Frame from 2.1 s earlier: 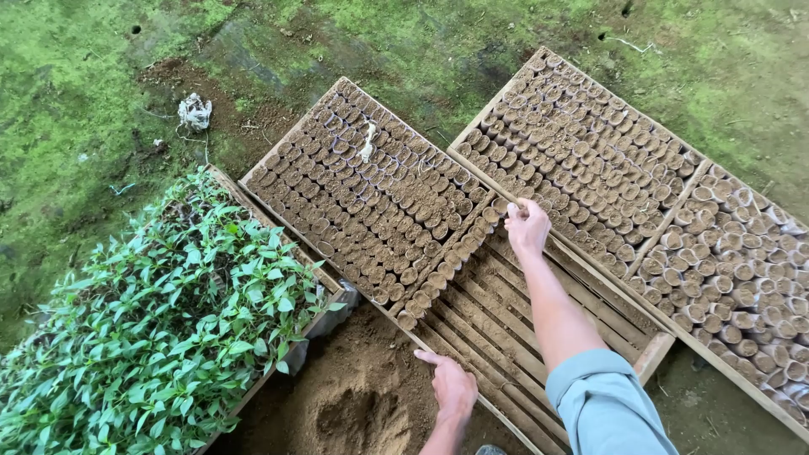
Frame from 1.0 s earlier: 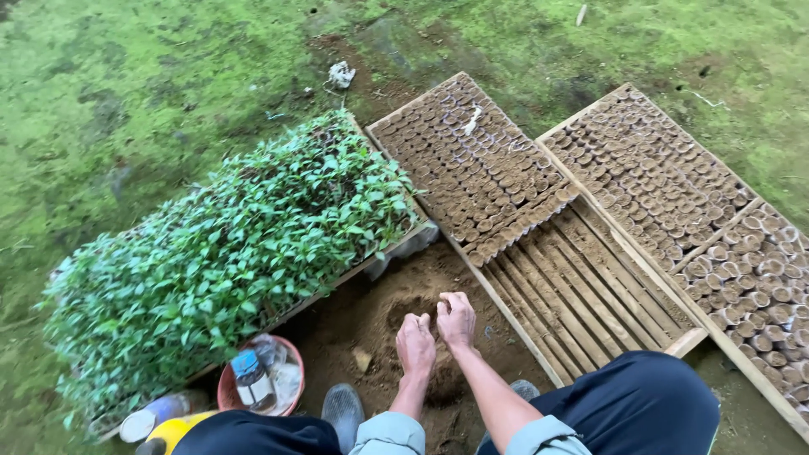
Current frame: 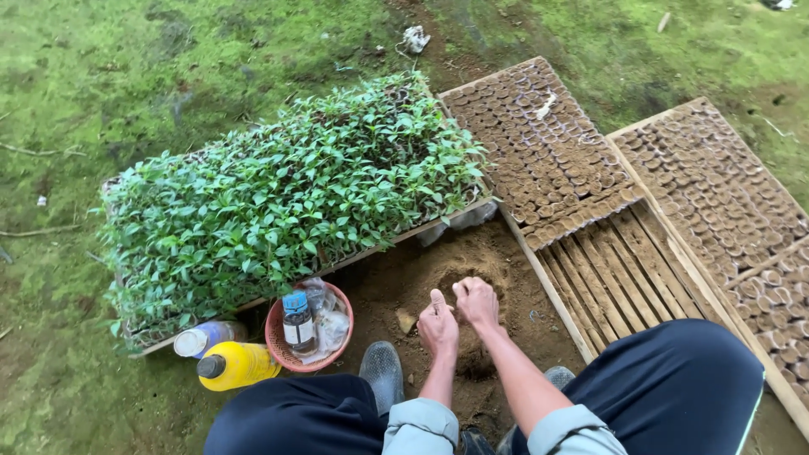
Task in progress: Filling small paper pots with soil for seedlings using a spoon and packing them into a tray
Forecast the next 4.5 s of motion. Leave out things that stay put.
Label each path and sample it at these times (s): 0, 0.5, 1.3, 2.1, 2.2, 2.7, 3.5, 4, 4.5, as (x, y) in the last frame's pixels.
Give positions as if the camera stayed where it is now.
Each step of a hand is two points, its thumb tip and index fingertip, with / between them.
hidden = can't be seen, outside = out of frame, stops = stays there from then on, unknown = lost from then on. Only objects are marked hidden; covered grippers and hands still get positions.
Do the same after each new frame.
small translucent seedling pot sleeve: hidden hidden (463, 247) (456, 291) (456, 291) (466, 289) (477, 288) (473, 288) (469, 296)
small translucent seedling pot sleeve: hidden (459, 233) (464, 248) (486, 282) stops
left hand: (434, 292)/(453, 313) (443, 288)/(452, 296) (446, 293)/(453, 296) (452, 298)/(453, 299) (454, 299)/(454, 299) (460, 294)/(463, 295) (465, 306)/(458, 286) (480, 306)/(472, 287) (469, 298)/(472, 299)
right hand: (455, 286)/(459, 293) (451, 237)/(456, 237) (476, 249)/(473, 254) (499, 290)/(495, 290) (503, 291)/(502, 291) (479, 294)/(475, 297) (479, 293)/(480, 290) (479, 294)/(475, 289) (477, 297)/(472, 292)

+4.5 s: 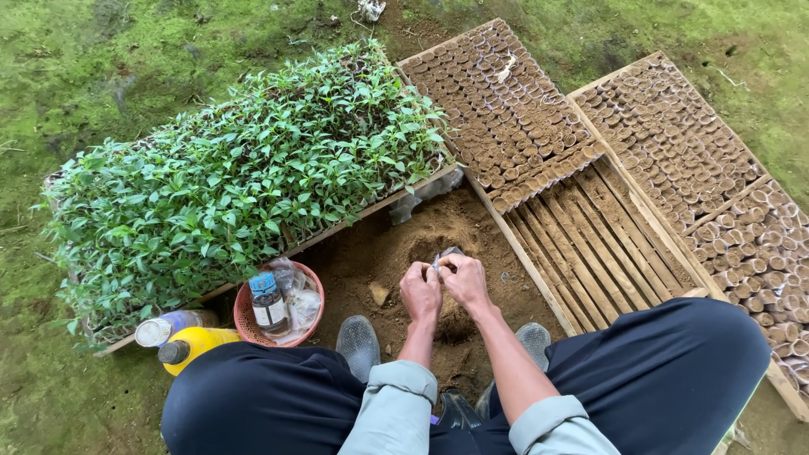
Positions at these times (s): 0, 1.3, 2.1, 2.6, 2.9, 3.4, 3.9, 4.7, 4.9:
small translucent seedling pot sleeve: (432, 269) (430, 269) (430, 269) (437, 270) (437, 272) (444, 279) (454, 273) (431, 269) (429, 269)
left hand: (432, 272)/(435, 273) (424, 273)/(426, 273) (431, 273)/(436, 272) (434, 272)/(436, 270) (432, 272)/(436, 271) (430, 272)/(441, 276) (446, 265)/(449, 259) (420, 265)/(425, 258) (417, 267)/(422, 259)
right hand: (439, 270)/(435, 266) (441, 269)/(439, 267) (437, 266)/(435, 262) (450, 274)/(441, 268) (438, 282)/(435, 279) (451, 279)/(450, 276) (459, 279)/(454, 262) (452, 297)/(469, 285) (458, 298)/(461, 296)

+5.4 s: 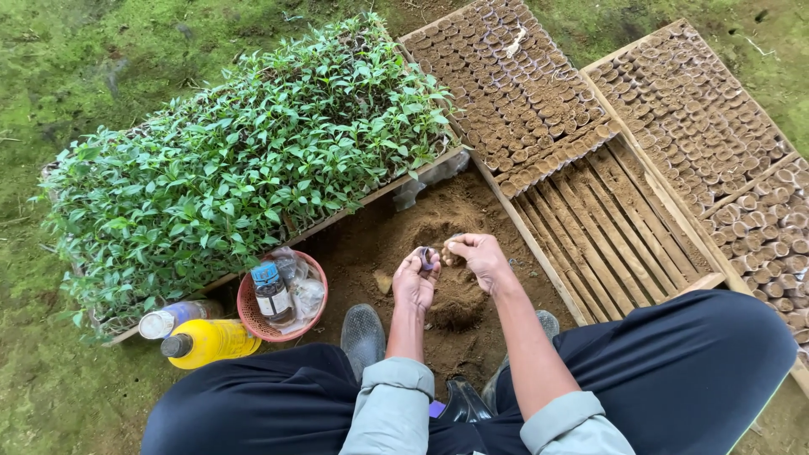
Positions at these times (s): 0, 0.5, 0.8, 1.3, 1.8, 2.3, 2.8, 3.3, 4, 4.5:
right hand: (450, 244)/(448, 241) (444, 253)/(436, 245) (446, 251)/(437, 244) (442, 256)/(434, 251) (446, 262)/(435, 264) (441, 258)/(429, 256) (442, 299)/(455, 287) (451, 265)/(451, 259) (441, 253)/(432, 244) (445, 258)/(432, 252)

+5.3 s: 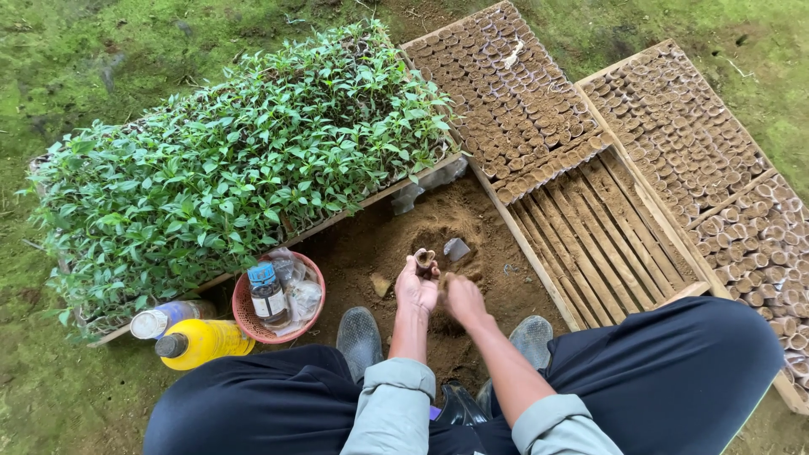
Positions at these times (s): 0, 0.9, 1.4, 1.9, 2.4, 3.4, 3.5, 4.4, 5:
left hand: (406, 256)/(420, 253) (413, 251)/(422, 248) (413, 252)/(422, 249) (416, 252)/(424, 249) (410, 256)/(417, 254) (417, 256)/(419, 250) (419, 256)/(422, 250) (422, 255)/(427, 252) (411, 259)/(418, 259)
right hand: (443, 295)/(446, 285) (441, 254)/(437, 245) (436, 254)/(429, 247) (443, 253)/(444, 248) (441, 305)/(439, 293) (435, 259)/(427, 252) (438, 260)/(431, 253) (428, 263)/(432, 254) (438, 297)/(442, 281)

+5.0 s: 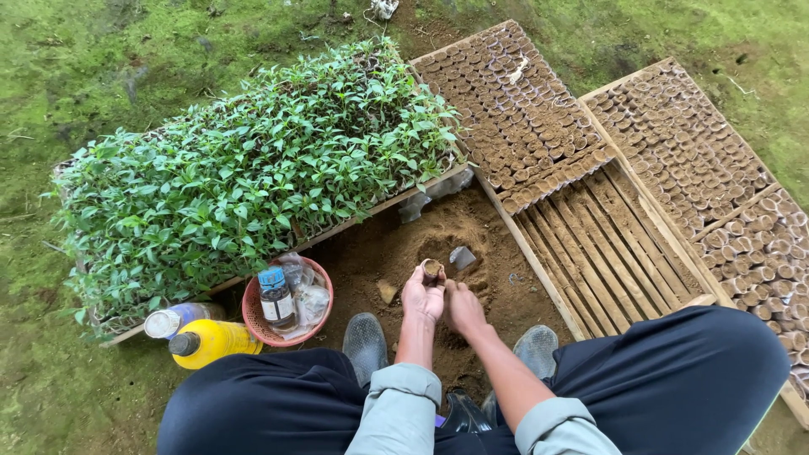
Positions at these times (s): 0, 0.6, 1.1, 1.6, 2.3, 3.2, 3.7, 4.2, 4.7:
right hand: (444, 303)/(447, 286) (449, 294)/(446, 287) (445, 260)/(441, 252) (441, 260)/(435, 251) (449, 276)/(454, 270) (448, 265)/(449, 256) (435, 261)/(428, 254) (433, 260)/(438, 256) (435, 259)/(441, 255)

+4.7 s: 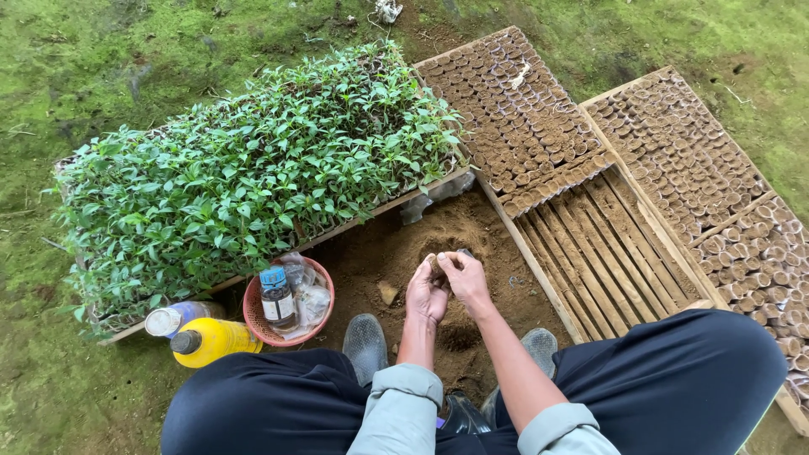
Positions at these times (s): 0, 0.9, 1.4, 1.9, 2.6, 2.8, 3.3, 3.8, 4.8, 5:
right hand: (438, 259)/(444, 256) (440, 259)/(445, 258) (435, 265)/(444, 261) (432, 264)/(443, 258) (446, 313)/(446, 296) (451, 316)/(449, 304) (453, 268)/(452, 257) (440, 262)/(439, 255) (435, 264)/(445, 260) (434, 265)/(444, 261)

